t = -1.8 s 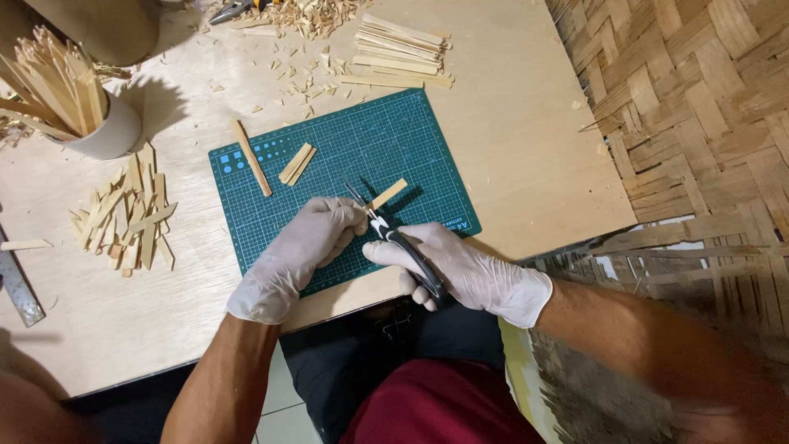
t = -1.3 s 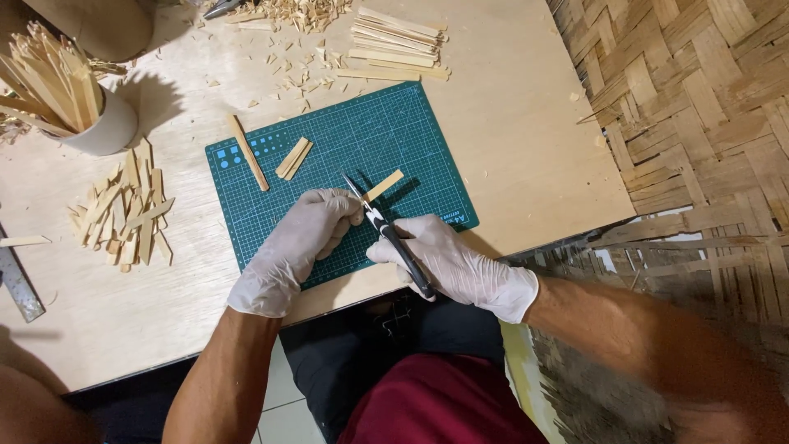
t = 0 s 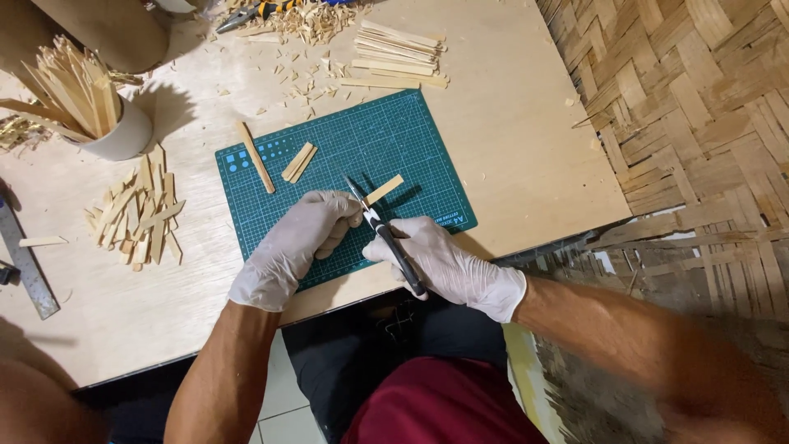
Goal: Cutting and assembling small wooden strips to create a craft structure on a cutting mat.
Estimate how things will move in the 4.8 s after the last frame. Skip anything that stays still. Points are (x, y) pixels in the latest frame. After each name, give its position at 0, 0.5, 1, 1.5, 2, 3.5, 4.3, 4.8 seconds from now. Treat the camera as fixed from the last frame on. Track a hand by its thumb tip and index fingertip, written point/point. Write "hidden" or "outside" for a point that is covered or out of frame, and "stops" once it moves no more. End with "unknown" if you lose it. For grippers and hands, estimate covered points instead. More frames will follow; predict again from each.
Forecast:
black and white scissors: (376, 223) (339, 251) (334, 227) (410, 215) (418, 158) (421, 186) stops
flat wooden strip: (383, 190) (346, 222) (300, 178) (250, 130) (196, 77) (241, 94) (332, 169) (339, 172)
small wooden strip piece: hidden hidden hidden hidden hidden (257, 72) (341, 166) (343, 170)
left hand: (360, 212)/(354, 222) (324, 209)/(323, 240) (319, 166)/(317, 184) (240, 116)/(260, 133) (203, 81)/(208, 68) (249, 90)/(237, 88) (347, 175)/(338, 164) (345, 183)/(345, 168)
right hand: (364, 254)/(378, 257) (340, 267)/(343, 287) (333, 255)/(320, 260) (409, 251)/(416, 217) (428, 193)/(434, 149) (269, 85)/(265, 81) (334, 181)/(332, 152) (340, 180)/(334, 161)

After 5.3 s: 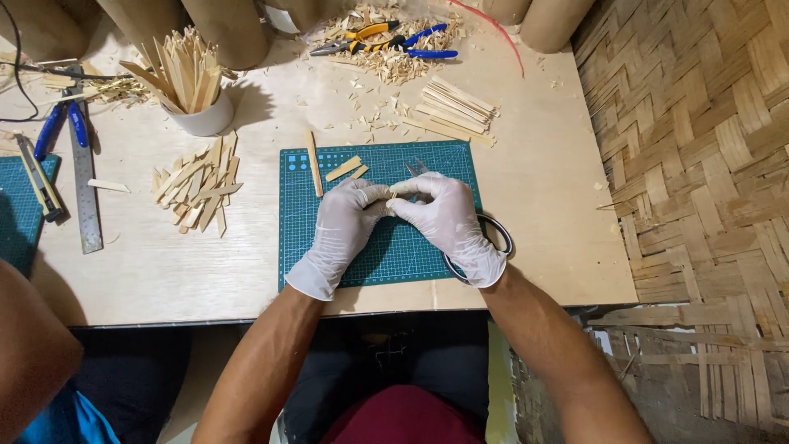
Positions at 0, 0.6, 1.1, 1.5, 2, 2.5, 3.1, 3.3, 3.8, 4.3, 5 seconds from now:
flat wooden strip: (390, 194) (390, 196) (391, 199) (390, 200) (407, 185) (407, 184) (405, 176) (408, 179) (398, 189) stops
short wooden strip: (343, 168) (343, 168) (343, 168) (343, 168) (343, 168) (365, 174) (394, 183) (400, 187) (397, 191) (396, 193) hidden
short narrow wooden strip: (356, 174) (356, 174) (356, 174) (356, 174) (356, 174) (362, 170) (395, 185) hidden hidden hidden hidden
small wooden strip piece: (393, 194) (392, 195) (394, 198) (391, 199) (408, 184) (409, 183) hidden hidden hidden hidden hidden
left hand: (393, 205)/(393, 195) (389, 206)/(389, 194) (394, 209)/(391, 197) (391, 209)/(391, 197) (332, 174)/(324, 160) (357, 178)/(347, 177) (401, 192)/(400, 181) (400, 200)/(405, 186) (397, 200)/(399, 189) stops
right hand: (392, 204)/(392, 189) (392, 204)/(393, 190) (396, 202)/(394, 183) (392, 204)/(390, 188) (405, 189)/(406, 174) (404, 191)/(404, 177) (405, 181)/(406, 169) (405, 187)/(405, 174) (399, 197)/(397, 178) (400, 199)/(396, 184) (397, 199)/(396, 185)

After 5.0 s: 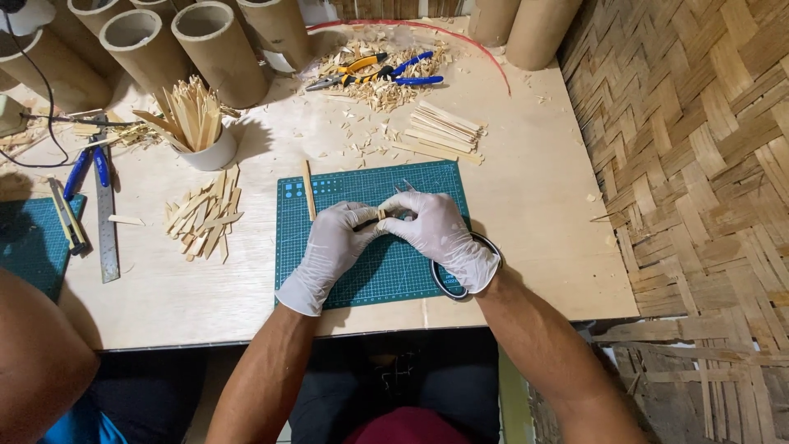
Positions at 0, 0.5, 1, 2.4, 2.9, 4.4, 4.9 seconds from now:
right hand: (383, 221)/(380, 207) (385, 227)/(377, 201) (381, 231)/(371, 196) (380, 212)/(376, 201) (385, 211)/(374, 189) (370, 213)/(381, 205) (375, 217)/(377, 209)

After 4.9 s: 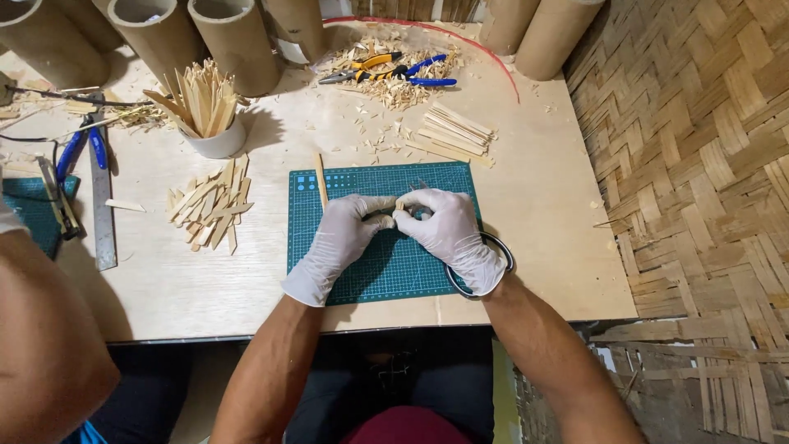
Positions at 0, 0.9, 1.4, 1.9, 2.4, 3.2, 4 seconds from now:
right hand: (396, 212)/(398, 204) (394, 219)/(395, 207) (397, 217)/(395, 206) (397, 215)/(398, 205) (398, 218)/(397, 209) (410, 205)/(408, 186) (407, 205)/(399, 197)

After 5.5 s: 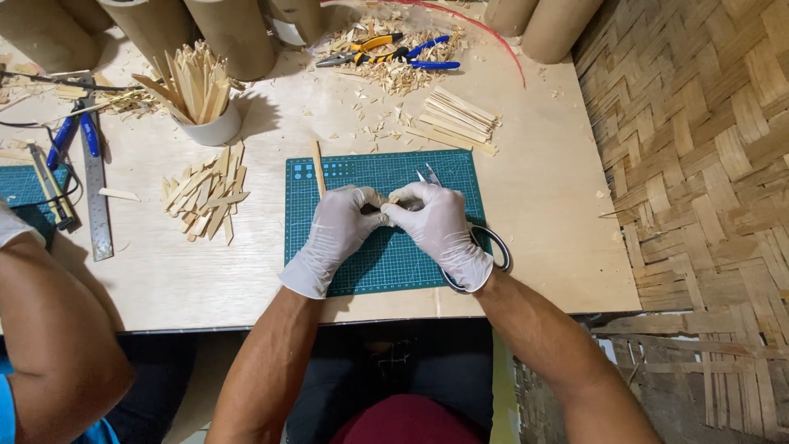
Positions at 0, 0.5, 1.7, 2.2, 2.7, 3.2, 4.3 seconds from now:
long wooden craft stick: (319, 170) (319, 170) (319, 170) (319, 170) (319, 170) (319, 170) (298, 144)
flat wooden strip: (388, 203) (388, 201) (371, 204) (378, 201) (378, 205) (382, 211) (360, 189)
left hand: (394, 213)/(387, 205) (389, 212)/(382, 205) (390, 217)/(377, 213) (385, 196)/(386, 199) (389, 195)/(390, 190) (396, 200)/(398, 195) (304, 118)/(292, 111)
right hand: (387, 208)/(391, 197) (381, 214)/(390, 172) (376, 234)/(354, 167) (375, 228)/(368, 174) (371, 230)/(366, 170) (377, 232)/(372, 181) (359, 218)/(360, 175)

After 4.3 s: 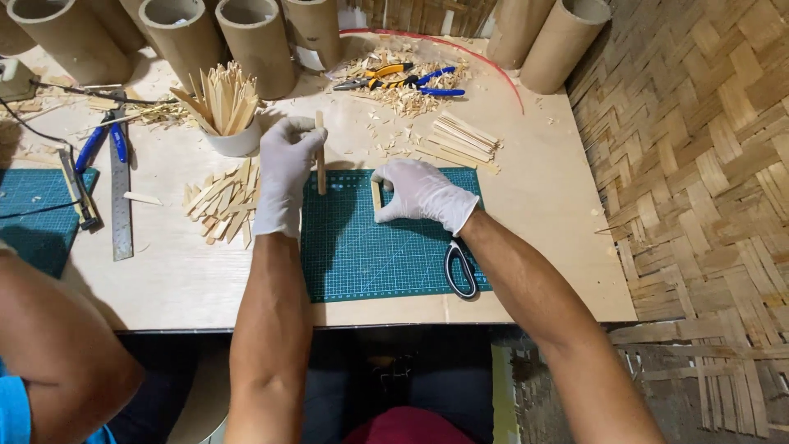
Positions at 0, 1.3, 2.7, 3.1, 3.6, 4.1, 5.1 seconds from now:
long wooden craft stick: (320, 153) (329, 133) (396, 149) (406, 168) (405, 161) stops
flat wooden strip: (376, 197) (365, 198) (425, 168) (405, 150) (396, 154) stops
left hand: (327, 130)/(316, 124) (331, 122)/(329, 122) (394, 166)/(400, 160) (410, 170)/(408, 163) (399, 161)/(396, 133) (390, 160)/(387, 139) (401, 166)/(397, 148)
right hand: (375, 224)/(375, 185) (380, 221)/(375, 207) (427, 145)/(423, 132) (414, 153)/(419, 149) (406, 165)/(413, 157) stops

